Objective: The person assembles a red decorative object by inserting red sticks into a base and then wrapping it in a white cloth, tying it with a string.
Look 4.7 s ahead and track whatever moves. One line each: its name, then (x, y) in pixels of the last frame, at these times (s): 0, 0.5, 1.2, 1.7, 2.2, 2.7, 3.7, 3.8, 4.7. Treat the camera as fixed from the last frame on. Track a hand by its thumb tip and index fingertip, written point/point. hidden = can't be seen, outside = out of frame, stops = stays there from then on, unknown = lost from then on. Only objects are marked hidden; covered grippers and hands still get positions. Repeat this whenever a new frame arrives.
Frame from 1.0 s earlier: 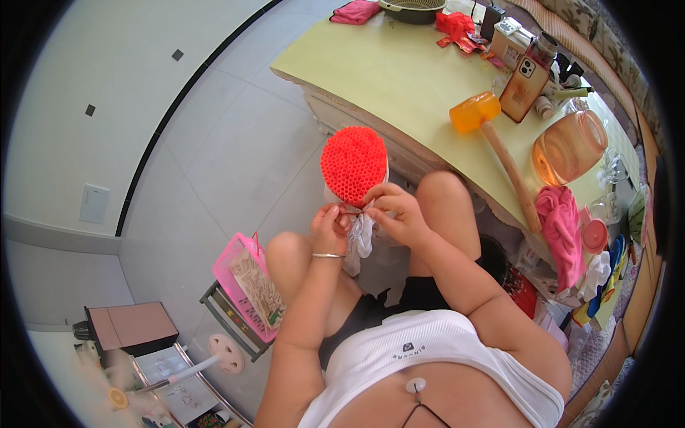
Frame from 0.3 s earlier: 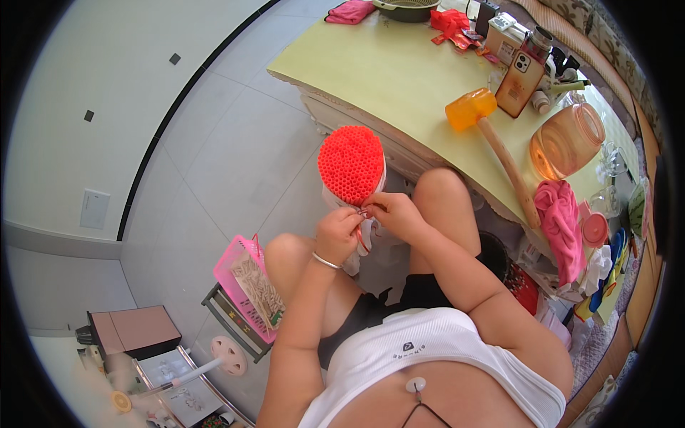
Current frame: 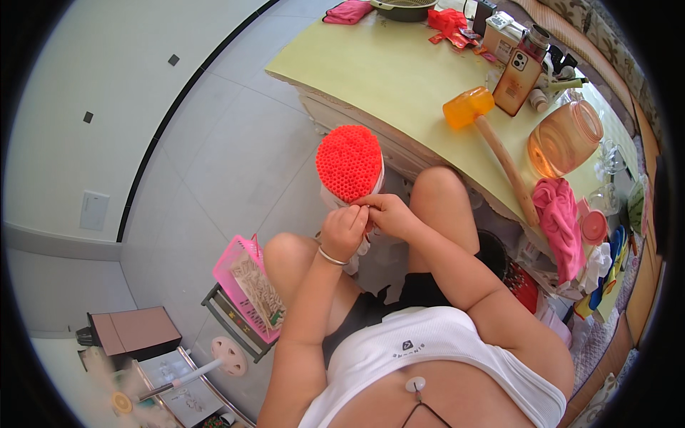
bundle of red sticks wrapped in white cloth: (349, 169) (349, 169) (349, 169) (349, 169) (349, 169) (349, 169) (349, 169) (349, 169) (353, 201)
thin red string: (364, 208) (354, 211) (370, 203) (363, 210) (363, 209) (367, 208) (363, 206) (360, 208) (372, 240)
left hand: (361, 218)/(366, 208) (332, 219)/(330, 220) (363, 211)/(364, 214) (364, 210)/(363, 208) (364, 215)/(360, 214) (361, 214)/(356, 214) (361, 213)/(360, 216) (357, 211)/(356, 214) (379, 253)/(373, 247)
right hand: (364, 211)/(355, 209) (385, 196)/(390, 196) (386, 189)/(382, 191) (362, 221)/(361, 218) (373, 209)/(370, 206) (379, 205)/(377, 200) (365, 211)/(361, 208) (365, 210)/(363, 207) (388, 179)/(385, 168)

